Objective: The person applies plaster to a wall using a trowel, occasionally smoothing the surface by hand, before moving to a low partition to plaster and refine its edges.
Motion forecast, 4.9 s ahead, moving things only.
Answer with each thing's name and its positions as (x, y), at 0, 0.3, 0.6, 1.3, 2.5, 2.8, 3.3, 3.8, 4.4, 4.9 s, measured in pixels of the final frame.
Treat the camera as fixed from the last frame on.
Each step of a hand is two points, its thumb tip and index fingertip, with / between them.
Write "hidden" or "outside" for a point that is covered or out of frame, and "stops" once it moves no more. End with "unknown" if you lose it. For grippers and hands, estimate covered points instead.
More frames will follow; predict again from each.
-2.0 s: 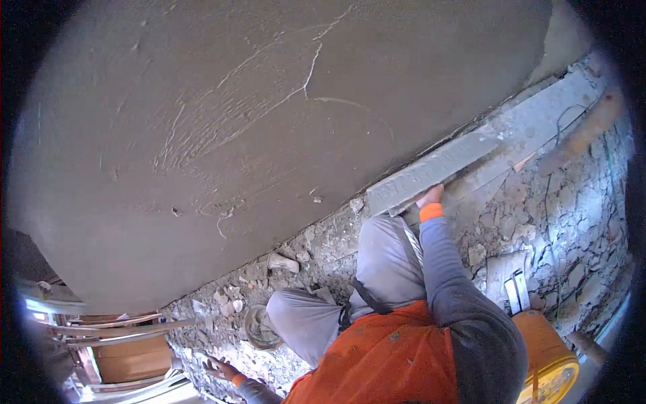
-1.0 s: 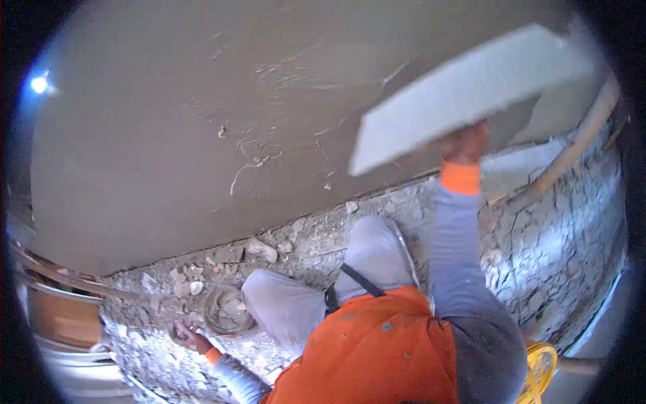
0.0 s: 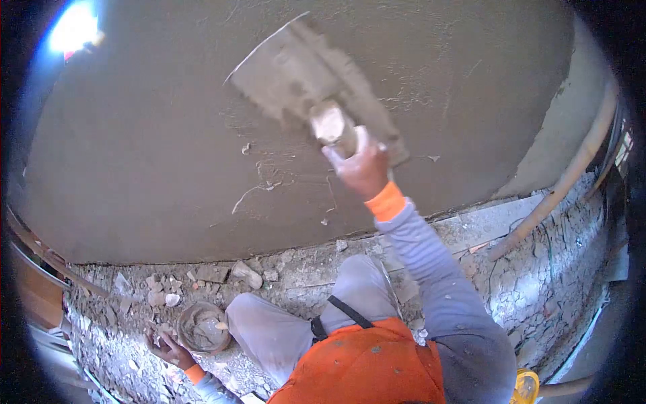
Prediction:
large rectangular plastering trowel: (321, 103) (384, 172) (427, 124) (496, 83) (346, 217) (311, 178) (298, 17) (334, 244) (320, 198) (254, 211)
left hand: (162, 333)/(146, 332) (178, 323)/(161, 323) (184, 310)/(167, 307) (219, 247)/(194, 240) (235, 270)/(213, 257) (234, 269)/(212, 257) (214, 275)/(193, 264) (203, 277)/(179, 267) (214, 275)/(190, 264) (184, 268)/(165, 264)
right hand: (330, 152)/(349, 137) (392, 202)/(396, 188) (445, 152)/(444, 136) (491, 91)/(489, 86) (354, 234)/(355, 228) (320, 201)/(323, 194) (279, 56)/(291, 40) (337, 256)/(335, 248) (331, 222)/(331, 211) (253, 247)/(256, 240)

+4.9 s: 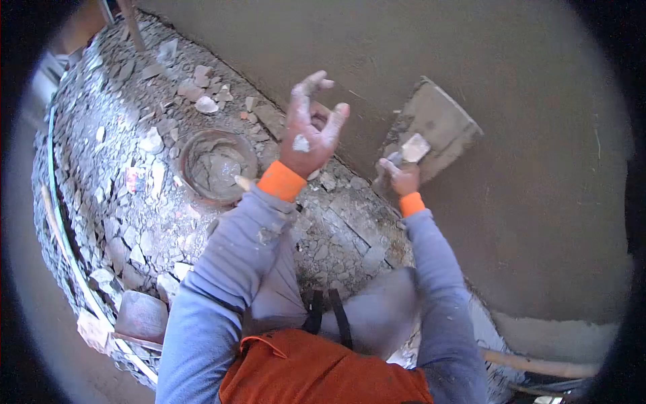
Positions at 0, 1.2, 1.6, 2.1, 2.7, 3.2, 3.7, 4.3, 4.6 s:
large rectangular plastering trowel: (424, 139) (441, 127) (565, 70) (603, 158) (371, 112) (369, 140) (373, 91) hidden (568, 64)
left hand: (344, 111)/(320, 75) (344, 103)/(320, 71) (336, 105)/(310, 72) (255, 88)/(226, 65) (269, 90)/(238, 64) (280, 83)/(254, 63) (278, 86)/(252, 64) (243, 86)/(212, 67) (237, 85)/(204, 67)
right hand: (383, 161)/(390, 158) (427, 155)/(435, 152) (557, 99)/(561, 100) (571, 151)/(569, 141) (344, 129)/(353, 128) (355, 169)/(360, 158) (359, 118)/(365, 113) outside (532, 76)/(526, 73)

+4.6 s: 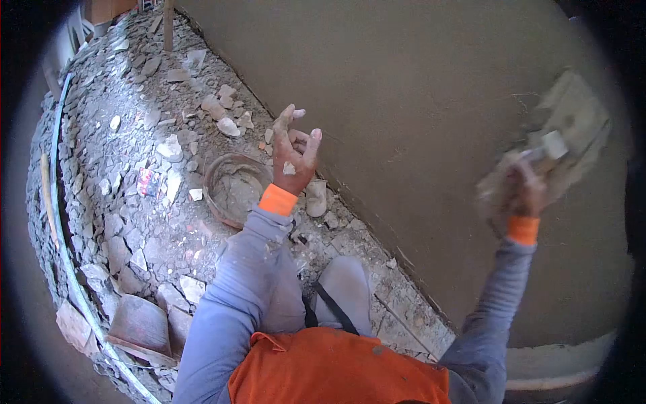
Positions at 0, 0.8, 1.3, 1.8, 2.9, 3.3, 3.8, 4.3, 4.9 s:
large rectangular plastering trowel: (543, 151) (456, 197) (429, 171) (567, 133) (430, 165) (333, 155) (334, 133) (344, 157) (345, 125)
left hand: (317, 134)/(291, 108) (333, 139)/(316, 116) (323, 137)/(303, 113) (311, 133)/(291, 110) (175, 200)/(161, 197) (183, 210)/(169, 201) stops
right hand: (516, 161)/(512, 157) (422, 213)/(424, 214) (415, 194)/(422, 191) (555, 145)/(557, 144) (391, 193)/(399, 188) (323, 174)/(330, 167) (325, 149)/(334, 146) (335, 177)/(340, 171) (333, 144)/(340, 138)

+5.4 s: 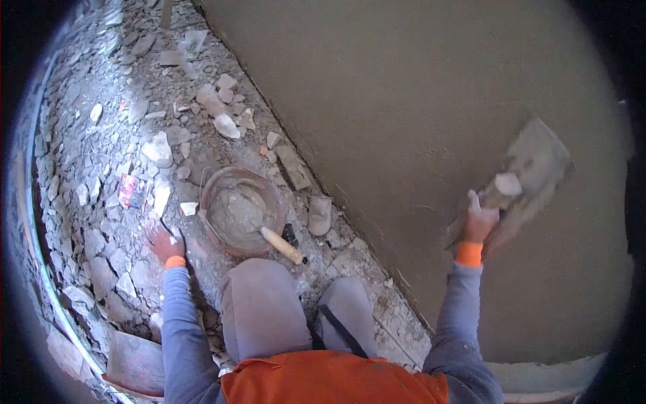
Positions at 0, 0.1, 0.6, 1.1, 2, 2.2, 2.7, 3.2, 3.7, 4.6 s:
large rectangular plastering trowel: (510, 190) (491, 207) (373, 139) (441, 202) (396, 137) (418, 128) (517, 200) (370, 230) (414, 210) (487, 192)
right hand: (470, 192)/(475, 194) (453, 207)/(455, 205) (342, 149)/(347, 148) (406, 204)/(410, 201) (379, 158)/(390, 156) (397, 146)/(409, 145) (480, 211)/(484, 211) (357, 245)/(365, 242) (395, 227)/(398, 214) (478, 224)/(481, 214)

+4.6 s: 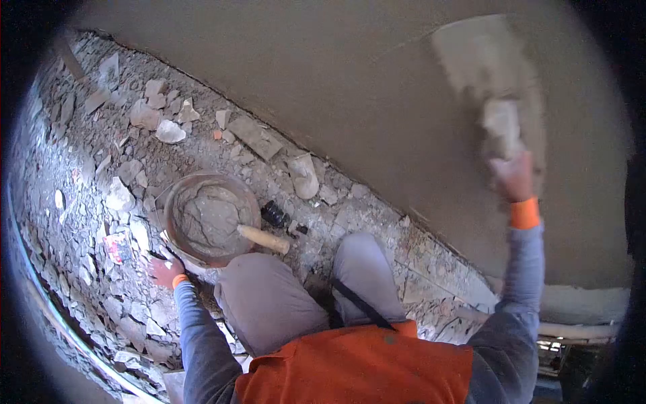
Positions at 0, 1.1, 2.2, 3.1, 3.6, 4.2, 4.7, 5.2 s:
large rectangular plastering trowel: (497, 111) (537, 245) (506, 263) (505, 255) (502, 255) (501, 254) (501, 251) (497, 239)
left hand: (163, 251)/(148, 257) (140, 280)/(128, 278) (458, 200)/(468, 165) (459, 196)/(467, 160) (458, 193)/(465, 160) (463, 188)/(464, 160) (440, 228)/(433, 221) (391, 296)/(401, 287)
right hand: (493, 159)/(494, 142) (494, 258)/(498, 252) (476, 274)/(482, 271) (472, 271)/(478, 267) (472, 270)/(477, 267) (471, 270)/(476, 266) (470, 267)/(475, 261) (466, 250)/(472, 246)

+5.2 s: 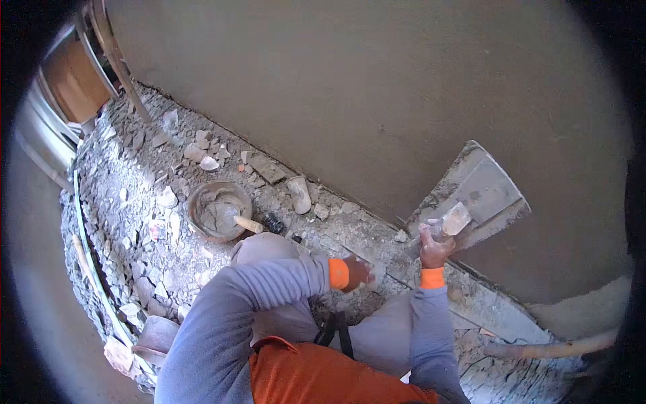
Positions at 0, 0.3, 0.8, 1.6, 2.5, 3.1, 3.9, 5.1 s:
large rectangular plastering trowel: (464, 207) (423, 147) (492, 188) (340, 132) (367, 191) (365, 138) (530, 62) (548, 175)
left hand: (350, 285)/(367, 281) (347, 270)/(369, 266) (341, 262)/(366, 252) (336, 256)/(353, 236) (324, 231)/(337, 216) (331, 228)/(340, 211) (321, 224)/(329, 206) (336, 238)/(344, 220)
right hand: (424, 225)/(433, 222) (390, 167)/(395, 168) (472, 198)/(482, 199) (336, 158)/(345, 151) (365, 211)/(371, 207) (362, 154)/(365, 152) (501, 89)/(517, 88) (507, 203)/(514, 196)

